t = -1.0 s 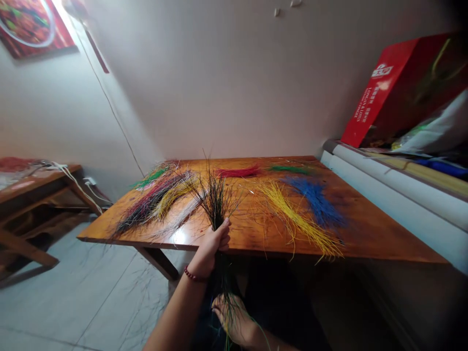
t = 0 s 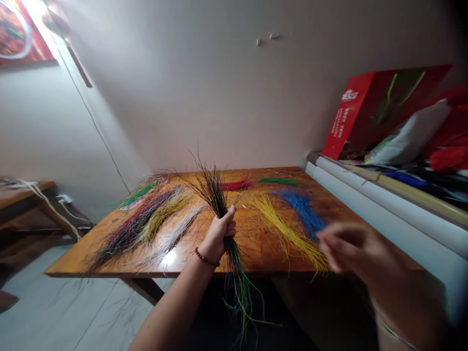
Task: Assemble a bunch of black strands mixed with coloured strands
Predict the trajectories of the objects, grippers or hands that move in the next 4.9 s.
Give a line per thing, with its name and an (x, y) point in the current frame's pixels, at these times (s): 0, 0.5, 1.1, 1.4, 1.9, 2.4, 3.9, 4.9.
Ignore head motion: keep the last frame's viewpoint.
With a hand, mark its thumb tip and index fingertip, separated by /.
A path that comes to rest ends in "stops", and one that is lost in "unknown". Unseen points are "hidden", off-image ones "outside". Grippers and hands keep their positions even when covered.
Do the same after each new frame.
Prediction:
bunch of black and coloured strands: (226, 229) (236, 199) (234, 180) stops
left hand: (237, 208)/(233, 217) (244, 183)/(242, 191) (236, 161)/(237, 171) (237, 160)/(237, 172) (238, 158)/(236, 172) (240, 158)/(237, 172) (242, 160)/(241, 172) (241, 160)/(243, 173)
right hand: (306, 227)/(297, 226) (243, 182)/(240, 183) (239, 158)/(238, 163) (240, 156)/(239, 161) (244, 156)/(242, 157) (243, 156)/(242, 158) (244, 156)/(242, 156) (251, 151)/(253, 153)

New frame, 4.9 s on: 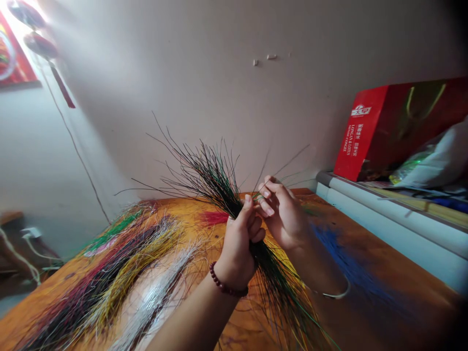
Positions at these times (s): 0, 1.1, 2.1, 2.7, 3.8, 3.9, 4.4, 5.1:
bunch of black and coloured strands: (247, 228) (246, 228) (236, 256) stops
left hand: (252, 197)/(254, 216) (254, 202)/(249, 219) (241, 232)/(241, 244) (243, 235)/(245, 242) (240, 234)/(240, 244) stops
right hand: (267, 183)/(269, 185) (257, 185)/(254, 190) (245, 226)/(246, 231) (252, 223)/(254, 229) (263, 205)/(266, 210) (261, 207)/(265, 211) (261, 205)/(264, 212) (252, 214)/(256, 211)

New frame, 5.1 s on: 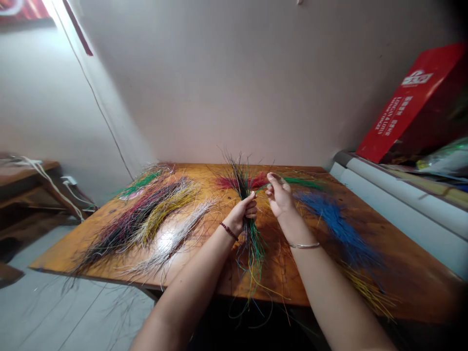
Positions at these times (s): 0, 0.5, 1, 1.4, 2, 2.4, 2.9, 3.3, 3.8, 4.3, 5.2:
few green strands: (267, 182) (276, 189) (273, 189) (267, 186) (258, 188) (263, 184) (269, 190) (272, 193) stops
left hand: (255, 193)/(251, 203) (257, 195)/(252, 205) (258, 195)/(254, 206) (255, 193)/(252, 203) (247, 189)/(246, 198) (254, 193)/(251, 203) (262, 197)/(254, 208) (265, 200)/(258, 210) (266, 201)/(258, 210) (264, 200)/(261, 208) (263, 199)/(257, 208)
right hand: (268, 176)/(271, 175) (281, 177)/(282, 176) (280, 179)/(276, 179) (273, 181)/(275, 183) (258, 188)/(259, 185) (267, 181)/(264, 181) (269, 181)/(269, 187) (268, 182)/(268, 182) (262, 189)/(262, 191) (262, 190)/(264, 192) (261, 192)/(260, 194)

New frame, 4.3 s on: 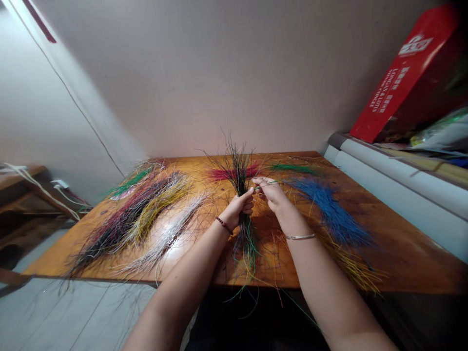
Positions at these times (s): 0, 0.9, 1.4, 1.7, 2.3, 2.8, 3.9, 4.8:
right hand: (252, 180)/(255, 182) (251, 182)/(251, 184) (252, 182)/(253, 184) (253, 178)/(253, 184) (249, 183)/(252, 186) (249, 183)/(253, 186) (264, 171)/(269, 182) (255, 179)/(256, 180)

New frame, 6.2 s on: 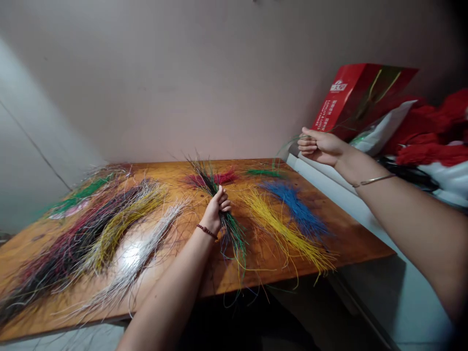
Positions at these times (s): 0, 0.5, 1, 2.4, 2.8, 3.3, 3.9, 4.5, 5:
bunch of black and coloured strands: (219, 203) (217, 201) (218, 202) (224, 209) (224, 209) (220, 205) (183, 196) (182, 192) (201, 197)
few green strands: (294, 142) (278, 156) (259, 166) hidden hidden hidden hidden hidden hidden
few black strands: hidden hidden hidden (229, 183) (231, 183) (239, 170) (258, 192) (227, 218) hidden
left hand: (221, 186)/(221, 195) (218, 186)/(220, 193) (218, 186)/(219, 195) (232, 192)/(234, 196) (231, 191)/(230, 199) (223, 188)/(224, 198) (171, 177)/(174, 188) (169, 173)/(179, 181) (205, 178)/(204, 190)
right hand: (301, 131)/(314, 141) (281, 154)/(287, 155) (260, 162)/(262, 163) (224, 180)/(227, 187) (227, 181)/(230, 187) (237, 168)/(236, 169) (259, 189)/(257, 190) (222, 214)/(226, 219) (207, 172)/(209, 177)

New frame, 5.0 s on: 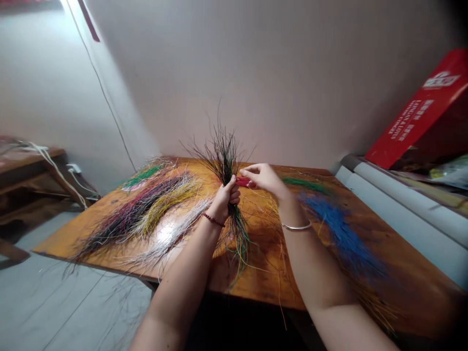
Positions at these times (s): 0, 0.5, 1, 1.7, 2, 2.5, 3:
small tuft of black strands: hidden (240, 163) (241, 161) (244, 162) (244, 161) (245, 157) (251, 157)
right hand: (239, 171)/(240, 176) (237, 171)/(240, 175) (239, 169)/(242, 169) (236, 169)/(239, 171) (238, 166)/(241, 169) (243, 163)/(241, 161) (255, 155)/(251, 143)

